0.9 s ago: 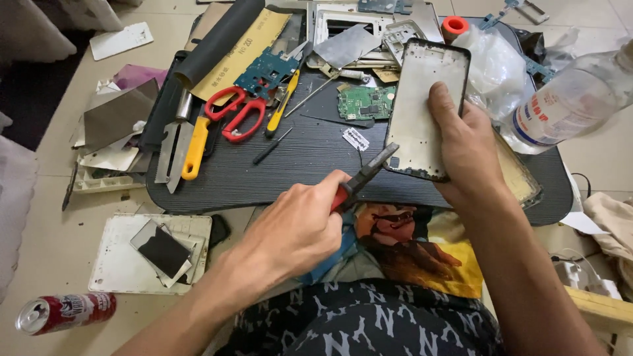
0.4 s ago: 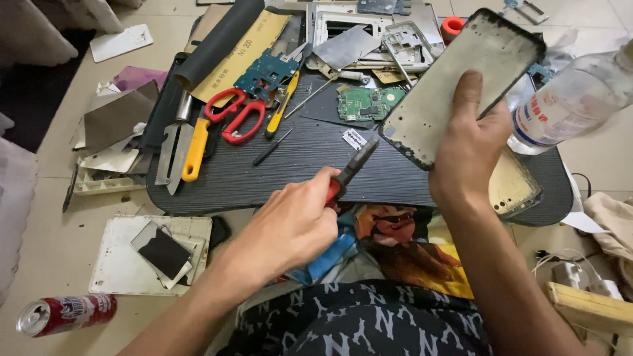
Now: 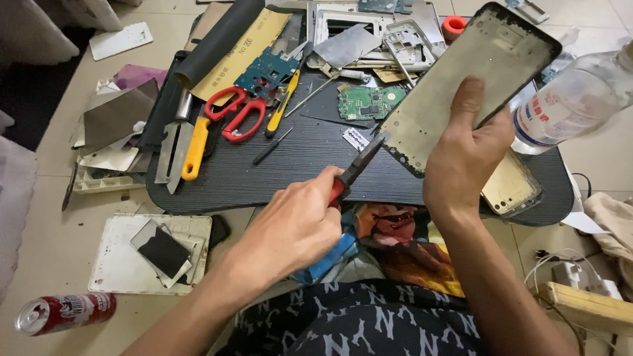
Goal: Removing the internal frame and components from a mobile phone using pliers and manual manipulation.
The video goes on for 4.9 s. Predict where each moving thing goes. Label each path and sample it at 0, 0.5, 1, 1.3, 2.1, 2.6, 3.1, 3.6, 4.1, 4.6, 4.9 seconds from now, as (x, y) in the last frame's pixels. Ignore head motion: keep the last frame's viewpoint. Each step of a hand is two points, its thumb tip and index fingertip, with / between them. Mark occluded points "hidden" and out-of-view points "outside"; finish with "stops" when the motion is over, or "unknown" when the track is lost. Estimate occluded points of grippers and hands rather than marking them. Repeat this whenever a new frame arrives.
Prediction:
black-edged silver phone frame: (468, 91) (442, 109) (469, 92) (470, 96) (474, 93) (438, 112) (455, 99) (444, 112) (448, 108) (451, 104) (434, 109)
left hand: (324, 210)/(339, 200) (324, 206)/(342, 178) (322, 213)/(337, 177) (323, 214)/(338, 181) (326, 216)/(343, 183) (322, 207)/(340, 177) (319, 216)/(332, 198) (325, 220)/(340, 185) (320, 224)/(346, 189) (325, 220)/(344, 185) (320, 215)/(341, 180)
right hand: (475, 81)/(454, 90) (468, 95)/(439, 100) (485, 86)/(463, 94) (479, 92)/(452, 121) (482, 98)/(463, 91) (461, 99)/(437, 110) (465, 98)/(439, 111) (463, 103)/(445, 113) (464, 101)/(446, 110) (465, 100)/(449, 109) (459, 99)/(439, 109)

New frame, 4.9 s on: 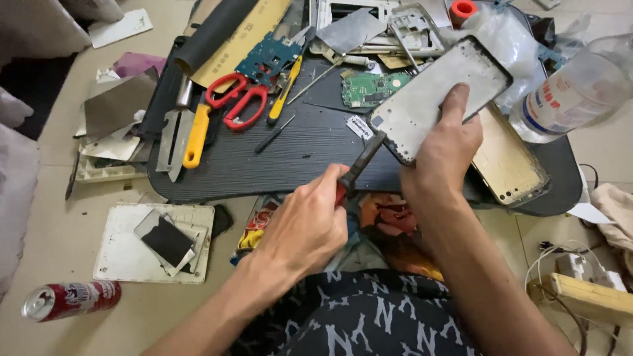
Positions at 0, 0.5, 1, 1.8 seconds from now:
red-handled pliers: (348, 179) (352, 182) (353, 185) (333, 171)
black-edged silver phone frame: (440, 100) (464, 84) (435, 104) (441, 85)
left hand: (323, 207)/(344, 172) (331, 215)/(345, 180) (328, 209)/(350, 177) (308, 202)/(326, 163)
right hand: (466, 89)/(445, 100) (472, 88)/(449, 97) (462, 92)/(443, 105) (399, 110)/(392, 119)

